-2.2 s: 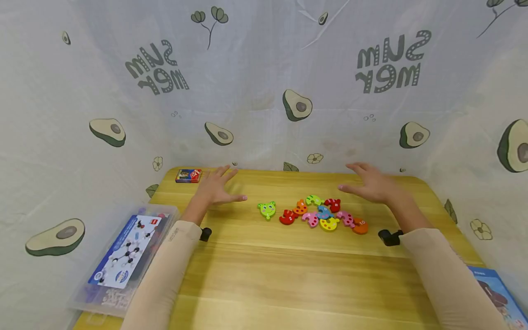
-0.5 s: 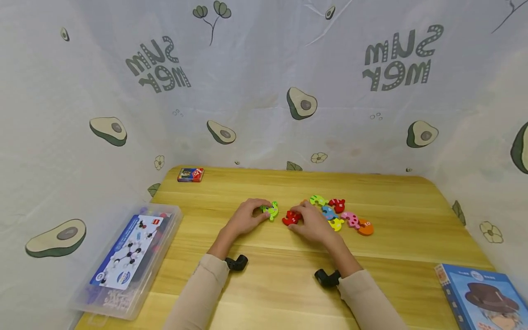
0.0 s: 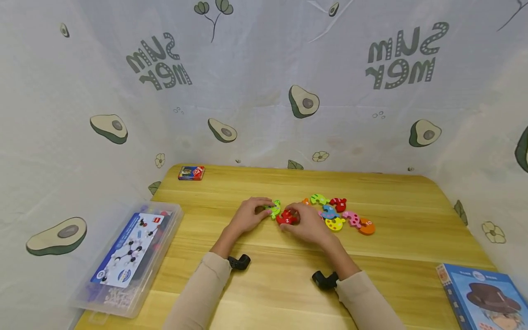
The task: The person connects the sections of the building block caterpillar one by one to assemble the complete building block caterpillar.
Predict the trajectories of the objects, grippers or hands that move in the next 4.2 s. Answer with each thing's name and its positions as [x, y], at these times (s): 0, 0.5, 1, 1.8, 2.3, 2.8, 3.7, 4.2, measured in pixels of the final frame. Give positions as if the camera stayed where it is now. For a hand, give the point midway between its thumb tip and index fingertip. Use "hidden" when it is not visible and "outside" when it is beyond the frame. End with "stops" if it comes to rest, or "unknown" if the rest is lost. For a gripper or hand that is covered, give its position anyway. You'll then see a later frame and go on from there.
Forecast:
red caterpillar body block: [287, 218] [280, 217] [278, 217] [275, 217] stops
orange spotted caterpillar body block: [306, 202] [306, 202] [306, 202] [305, 209] [302, 211] [296, 214] [283, 217] [282, 219]
right hand: [292, 220] [286, 218] [286, 220] [312, 209] [311, 212] [305, 215] [292, 220] [291, 221]

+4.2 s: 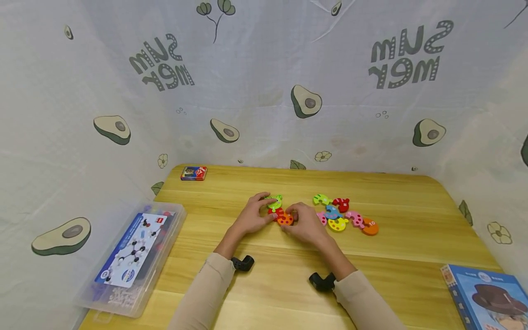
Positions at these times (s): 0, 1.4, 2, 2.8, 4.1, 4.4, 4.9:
pink caterpillar body block: [323, 219] [318, 219] [315, 214] [296, 210] [289, 212] stops
right hand: [293, 221] [327, 222] [323, 218] [303, 212] [300, 215] [314, 207] [332, 201]

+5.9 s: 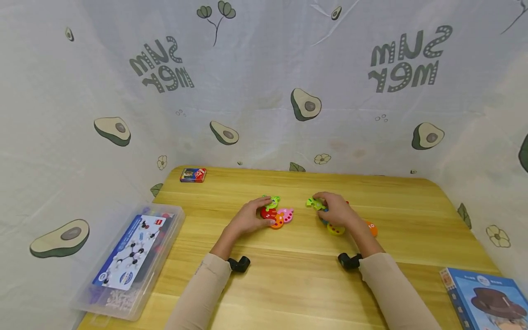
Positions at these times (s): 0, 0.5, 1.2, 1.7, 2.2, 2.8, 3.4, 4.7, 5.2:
green caterpillar body block: [315, 204] [314, 204] [299, 206] [294, 207] stops
blue caterpillar body block: [331, 216] [331, 216] [331, 216] [331, 216] [331, 216] [331, 216] [330, 216] [321, 214] [310, 214]
right hand: [325, 206] [324, 206] [309, 209] [305, 211] [304, 212] [308, 211] [337, 213] [327, 213] [317, 214]

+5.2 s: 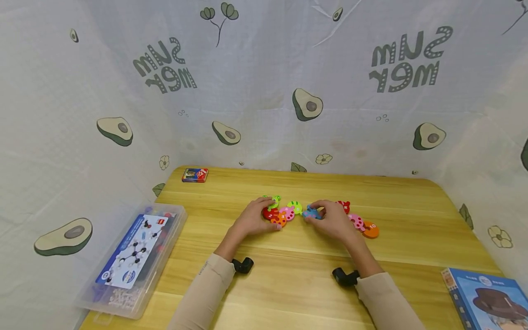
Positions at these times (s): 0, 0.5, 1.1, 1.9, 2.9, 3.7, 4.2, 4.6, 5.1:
blue caterpillar body block: [312, 214] [307, 213] [304, 214] [303, 215] [300, 214] [296, 212] stops
yellow caterpillar body block: [343, 224] [343, 224] [343, 224] hidden [332, 226] [318, 218] [304, 216] stops
right hand: [318, 214] [314, 214] [311, 215] [337, 217] [340, 229] [327, 220] [313, 218] stops

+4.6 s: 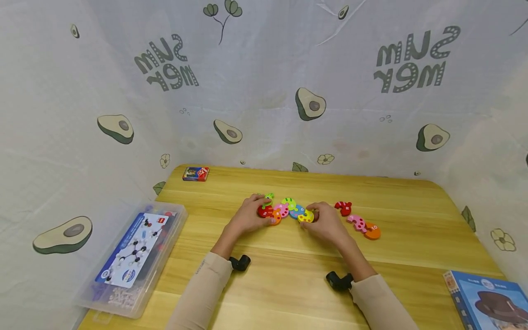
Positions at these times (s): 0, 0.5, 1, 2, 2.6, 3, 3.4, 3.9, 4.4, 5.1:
dark red caterpillar body block: [343, 208] [343, 208] [343, 208] [345, 208] [334, 205] [320, 207] [314, 210] stops
right hand: [314, 218] [313, 220] [326, 212] [353, 211] [342, 207] [328, 210] [322, 213] [321, 215] [325, 213] [363, 224]

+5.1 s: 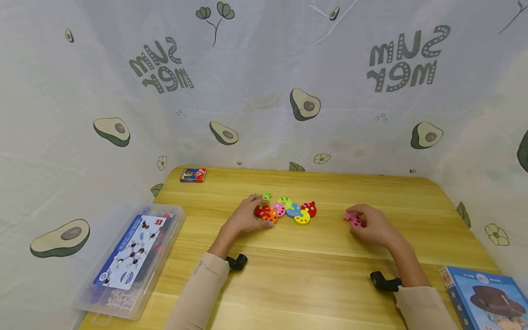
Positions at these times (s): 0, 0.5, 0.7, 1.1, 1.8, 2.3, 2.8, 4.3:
pink caterpillar body block: [354, 219] [350, 220] [347, 216] [339, 208] [318, 201] stops
right hand: [359, 222] [358, 222] [356, 218] [347, 210] [327, 202] [326, 203] [326, 206] [371, 227]

